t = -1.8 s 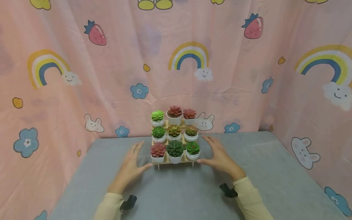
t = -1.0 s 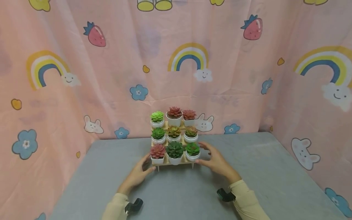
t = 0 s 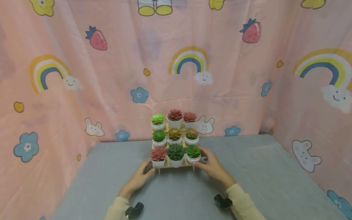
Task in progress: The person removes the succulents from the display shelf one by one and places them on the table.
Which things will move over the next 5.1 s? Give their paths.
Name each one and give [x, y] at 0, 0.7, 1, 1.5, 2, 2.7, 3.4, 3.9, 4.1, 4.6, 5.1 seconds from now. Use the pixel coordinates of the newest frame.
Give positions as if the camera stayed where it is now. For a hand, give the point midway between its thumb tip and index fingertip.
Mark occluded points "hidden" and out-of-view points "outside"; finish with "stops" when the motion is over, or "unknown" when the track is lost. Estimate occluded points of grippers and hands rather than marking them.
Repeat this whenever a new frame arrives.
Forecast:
small green succulent in round white pot: [193, 153] [198, 153] [204, 149] [211, 148] [214, 151] [212, 155] stops
right hand: [198, 153] [203, 152] [209, 148] [215, 148] [217, 151] [216, 155] [217, 148] [201, 151] [194, 155] [184, 154] [182, 154]

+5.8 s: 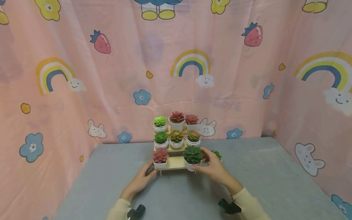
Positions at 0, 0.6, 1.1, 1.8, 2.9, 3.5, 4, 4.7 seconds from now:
large dark green succulent in white pot: [193, 158] [211, 153] [224, 148] [235, 147] [236, 154] stops
right hand: [198, 156] [217, 151] [231, 146] [241, 145] [242, 153] [240, 155] [240, 154] [242, 151]

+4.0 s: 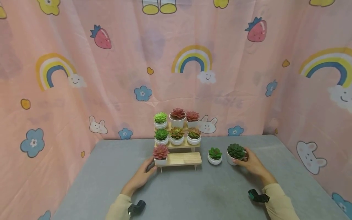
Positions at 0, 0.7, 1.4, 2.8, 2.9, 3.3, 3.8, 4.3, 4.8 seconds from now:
pink succulent in square white pot: [161, 155] [161, 155] [161, 155] [161, 155] [161, 155] [161, 155] [160, 155] [165, 159] [176, 160]
right hand: [241, 152] [243, 149] [240, 141] [185, 158] [181, 158] [171, 155] [166, 154] [172, 157] [181, 159]

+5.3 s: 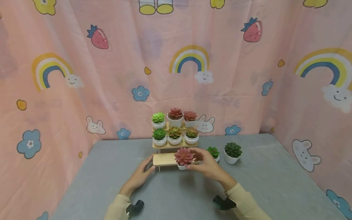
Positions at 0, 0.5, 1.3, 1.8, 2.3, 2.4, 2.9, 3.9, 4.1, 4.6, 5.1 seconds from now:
pink succulent in square white pot: [184, 158] [197, 155] [224, 146] [240, 140] [249, 140] [251, 140] [255, 144] [250, 153] [251, 153] stops
right hand: [190, 157] [204, 153] [231, 143] [248, 139] [257, 139] [258, 140] [261, 143] [257, 149] [257, 150] [258, 150] [263, 144]

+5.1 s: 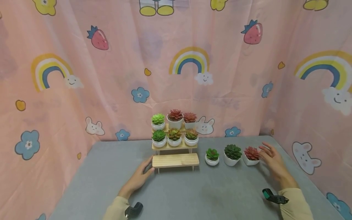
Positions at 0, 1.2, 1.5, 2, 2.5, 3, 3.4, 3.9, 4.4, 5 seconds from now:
orange-green succulent in round white pot: [191, 137] [191, 137] [191, 137] [191, 137] [191, 138] [191, 138] [195, 140] [205, 146] [216, 159] [219, 167]
right hand: [263, 146] [232, 141] [216, 138] [201, 136] [197, 135] [196, 136] [199, 137] [208, 144] [220, 156] [223, 165]

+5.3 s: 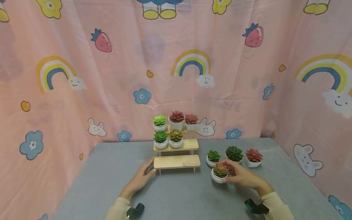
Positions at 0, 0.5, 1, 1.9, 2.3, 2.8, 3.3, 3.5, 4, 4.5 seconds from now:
right hand: [223, 171] [223, 173] [224, 174] [223, 175] [224, 172] [226, 165] [225, 159] [223, 155] [208, 145] [194, 140]

